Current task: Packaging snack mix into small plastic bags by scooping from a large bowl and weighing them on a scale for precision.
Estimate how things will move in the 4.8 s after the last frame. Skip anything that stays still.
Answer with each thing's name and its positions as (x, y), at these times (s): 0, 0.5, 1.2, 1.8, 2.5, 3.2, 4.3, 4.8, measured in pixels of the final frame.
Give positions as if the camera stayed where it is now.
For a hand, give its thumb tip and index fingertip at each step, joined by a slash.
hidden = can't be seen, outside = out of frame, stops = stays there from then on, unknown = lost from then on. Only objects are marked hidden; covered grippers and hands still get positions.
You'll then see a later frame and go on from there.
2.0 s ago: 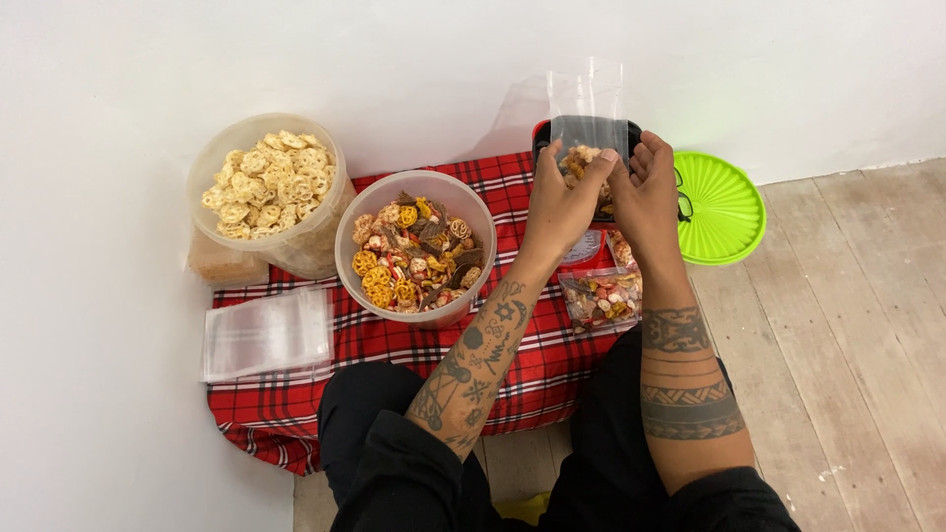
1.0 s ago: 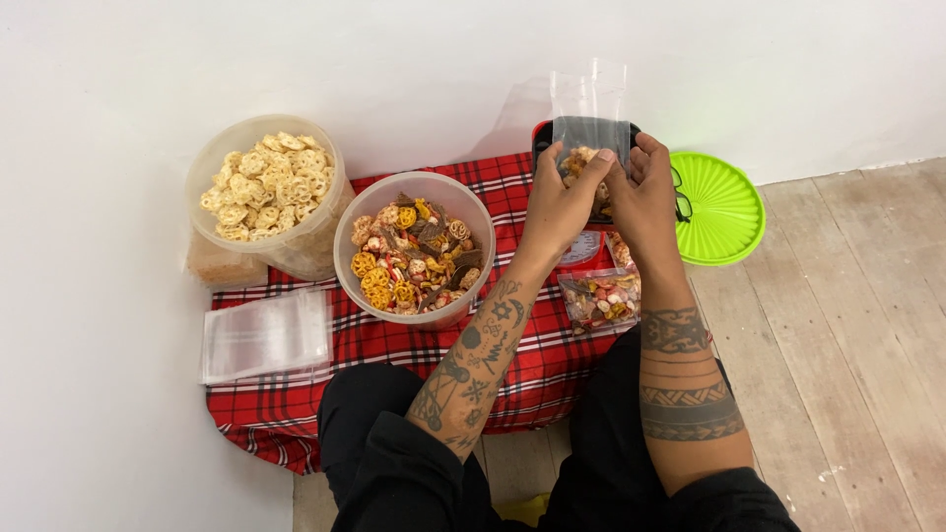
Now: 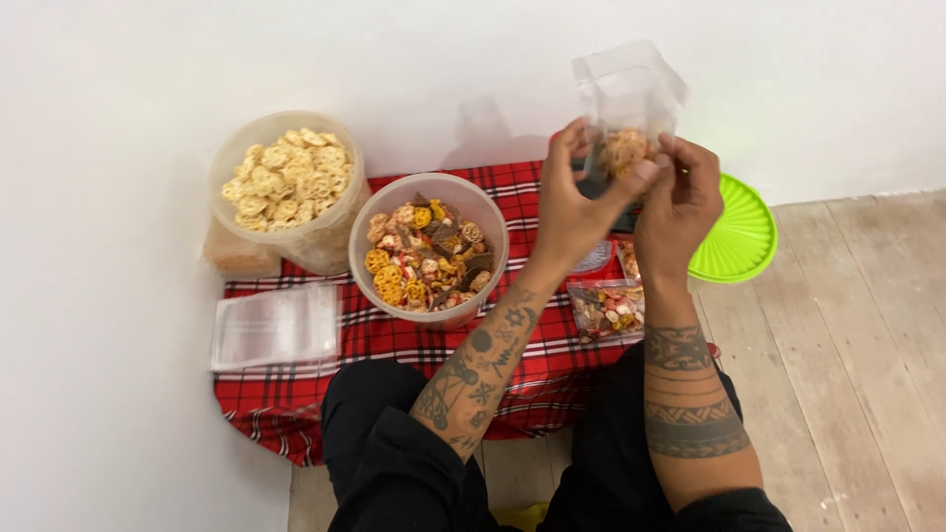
clear zip bag of snack mix: (627, 121) (513, 151) (365, 206) (285, 245) (282, 242) (289, 243) (338, 241) (345, 242)
left hand: (653, 168)/(588, 118) (563, 165)/(473, 126) (415, 229)/(334, 150) (314, 232)/(258, 194) (314, 221)/(256, 191) (325, 239)/(287, 205) (372, 262)/(320, 203) (384, 265)/(323, 200)
right hand: (661, 154)/(660, 136) (542, 200)/(544, 200) (497, 243)/(500, 238) (495, 285)/(475, 272) (472, 275)/(464, 269) (491, 230)/(501, 258) (478, 254)/(475, 247) (468, 249)/(472, 245)

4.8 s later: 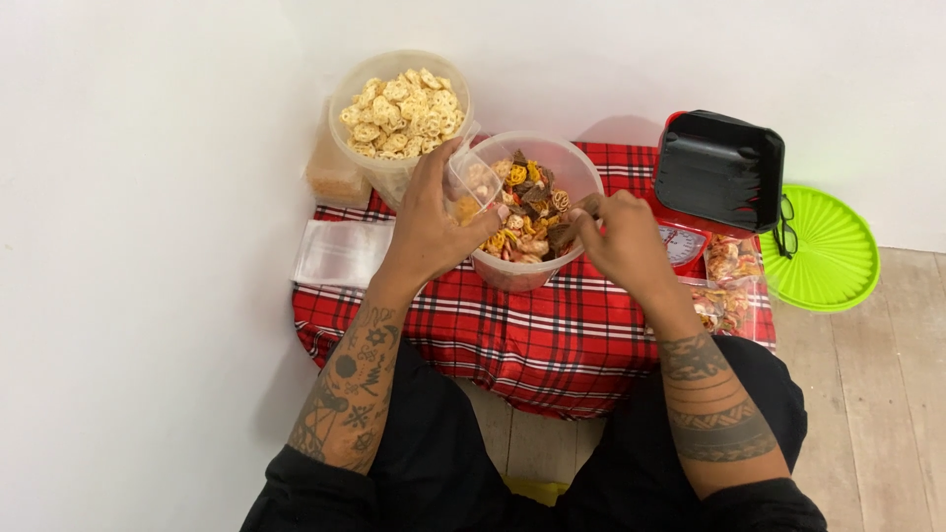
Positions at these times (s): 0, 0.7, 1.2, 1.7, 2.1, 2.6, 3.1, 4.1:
metal spoon: (566, 232) (593, 181) (602, 170) (551, 213) (558, 236) (543, 224) (567, 202) (554, 216)
right hand: (574, 221)/(577, 218) (633, 161)/(627, 165) (631, 162)/(630, 158) (578, 197)/(580, 196) (572, 206)/(577, 207) (541, 225)/(548, 227) (600, 188)/(586, 187) (565, 202)/(576, 211)

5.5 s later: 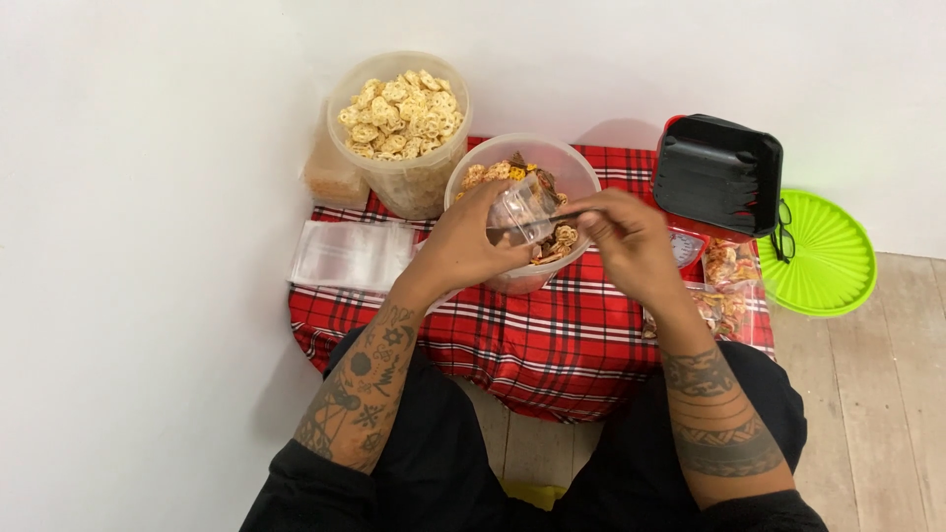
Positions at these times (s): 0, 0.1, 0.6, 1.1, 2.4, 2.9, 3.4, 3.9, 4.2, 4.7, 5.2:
clear zip bag of snack mix: (513, 216) (512, 217) (513, 223) (512, 219) (492, 204) (479, 197) (486, 194) (503, 218) (490, 205) (489, 201) (514, 232)
metal spoon: (550, 219) (569, 203) (564, 214) (548, 224) (610, 165) (560, 228) (600, 187) (611, 192) (566, 224) (599, 200) (587, 204)
left hand: (536, 256)/(513, 188) (532, 259)/(513, 186) (530, 258)/(522, 191) (529, 258)/(517, 188) (519, 241)/(492, 170) (506, 222)/(465, 159) (531, 223)/(481, 156) (541, 251)/(496, 198) (522, 233)/(478, 180) (519, 236)/(481, 177) (546, 267)/(522, 212)
right hand: (582, 214)/(565, 215) (616, 191)/(595, 196) (590, 212)/(576, 213) (569, 222)/(555, 223) (705, 165)/(673, 156) (576, 215)/(573, 215) (669, 171)/(648, 163) (683, 172)/(661, 166) (576, 212)/(574, 215) (659, 174)/(639, 174) (655, 171)/(634, 175)

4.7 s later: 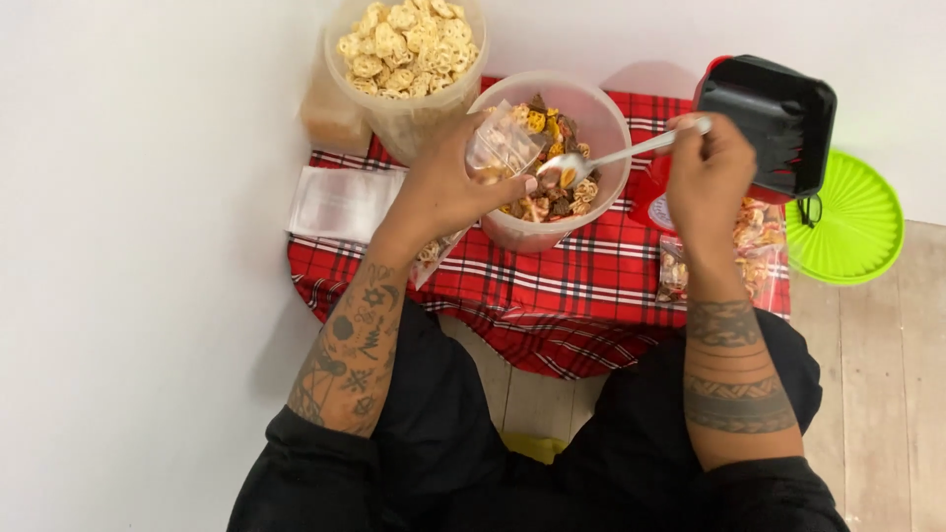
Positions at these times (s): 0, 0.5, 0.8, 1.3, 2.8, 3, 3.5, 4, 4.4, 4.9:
clear zip bag of snack mix: (498, 151) (524, 186) (526, 178) (526, 176) (529, 178) (514, 221) (518, 234) (542, 210) (539, 212) (518, 188)
metal spoon: (618, 154) (607, 157) (597, 154) (585, 175) (593, 162) (566, 193) (583, 184) (616, 163) (615, 167) (715, 92)
left hand: (529, 192)/(490, 123) (557, 227)/(534, 164) (553, 214)/(541, 144) (552, 212)/(545, 138) (545, 213)/(533, 118) (558, 227)/(560, 162) (565, 190)/(560, 156) (554, 244)/(564, 177) (552, 246)/(575, 174) (541, 222)/(548, 154)
right hand: (689, 126)/(666, 125) (689, 122)/(663, 125) (673, 133)/(641, 138) (631, 152)/(611, 163) (641, 151)/(619, 149) (587, 186)/(574, 184) (597, 164)/(585, 173) (667, 130)/(642, 145) (678, 146)/(645, 152) (853, 114)/(829, 101)

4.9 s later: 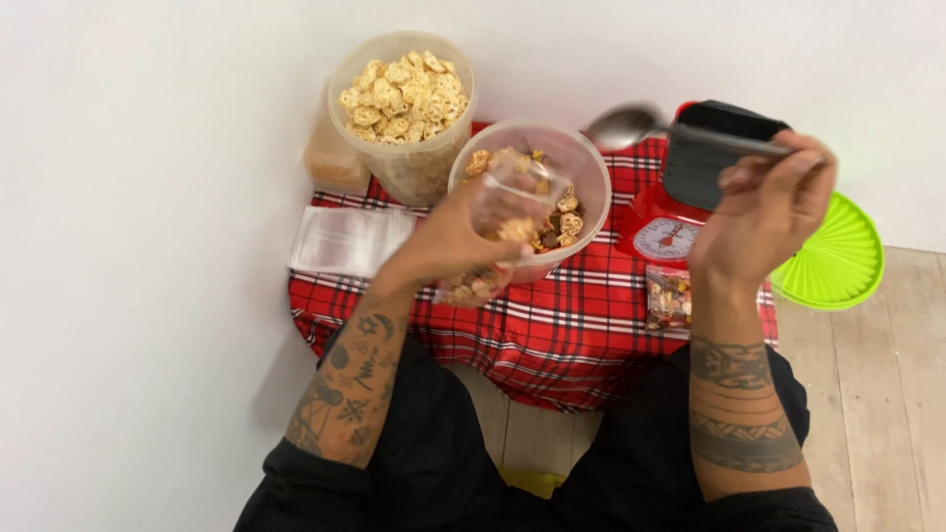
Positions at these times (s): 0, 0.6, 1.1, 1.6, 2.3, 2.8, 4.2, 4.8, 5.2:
clear zip bag of snack mix: (507, 222) (456, 199) (455, 193) (477, 194) (503, 203) (497, 219) (465, 220) (634, 128) (800, 131)
metal spoon: (683, 133) (566, 208) (602, 184) (598, 186) (545, 196) (552, 204) (557, 240) hidden hidden
left hand: (529, 254)/(534, 191) (486, 190)/(466, 134) (476, 214)/(448, 169) (488, 223)/(464, 173) (516, 246)/(493, 186) (522, 248)/(496, 192) (510, 196)/(470, 129) (731, 118)/outside (781, 187)/(760, 100)
right hand: (807, 150)/(785, 139) (595, 188)/(585, 187) (662, 161)/(647, 157) (653, 161)/(634, 157) (561, 192)/(550, 184) (575, 198)/(564, 200) (587, 247)/(572, 247) (604, 235)/(624, 180) (787, 184)/(836, 108)

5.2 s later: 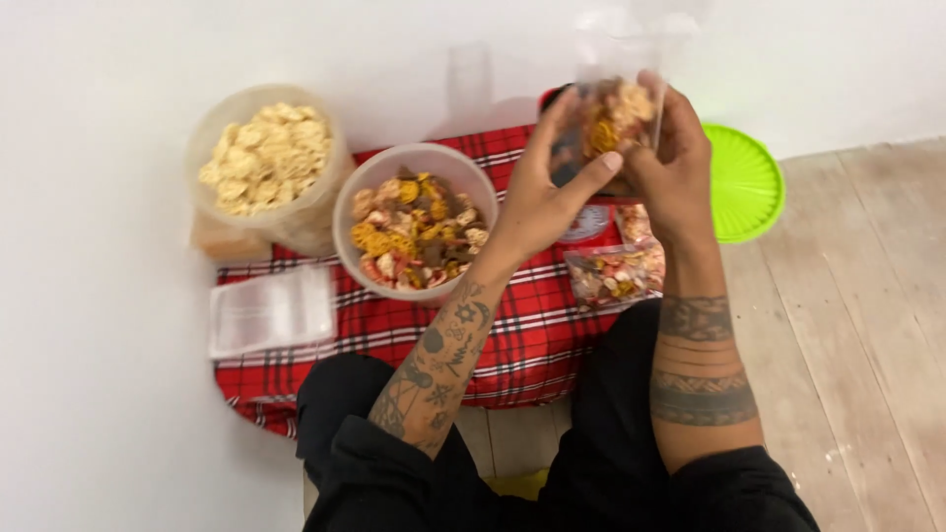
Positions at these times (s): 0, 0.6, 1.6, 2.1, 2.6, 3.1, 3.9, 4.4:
clear zip bag of snack mix: (618, 106) (589, 117) (590, 124) (591, 122) (589, 121) (589, 121) (487, 132) (339, 148)
left hand: (613, 164)/(575, 88) (622, 165)/(557, 114) (600, 141)/(550, 118) (592, 136)/(549, 121) (601, 139)/(563, 128) (605, 139)/(564, 130) (581, 154)/(460, 87) (384, 174)/(295, 118)
right hand: (629, 153)/(642, 77) (614, 140)/(665, 97) (624, 129)/(654, 103) (616, 132)/(648, 108) (613, 136)/(643, 112) (617, 151)/(638, 116) (543, 172)/(533, 172) (473, 276)/(467, 241)

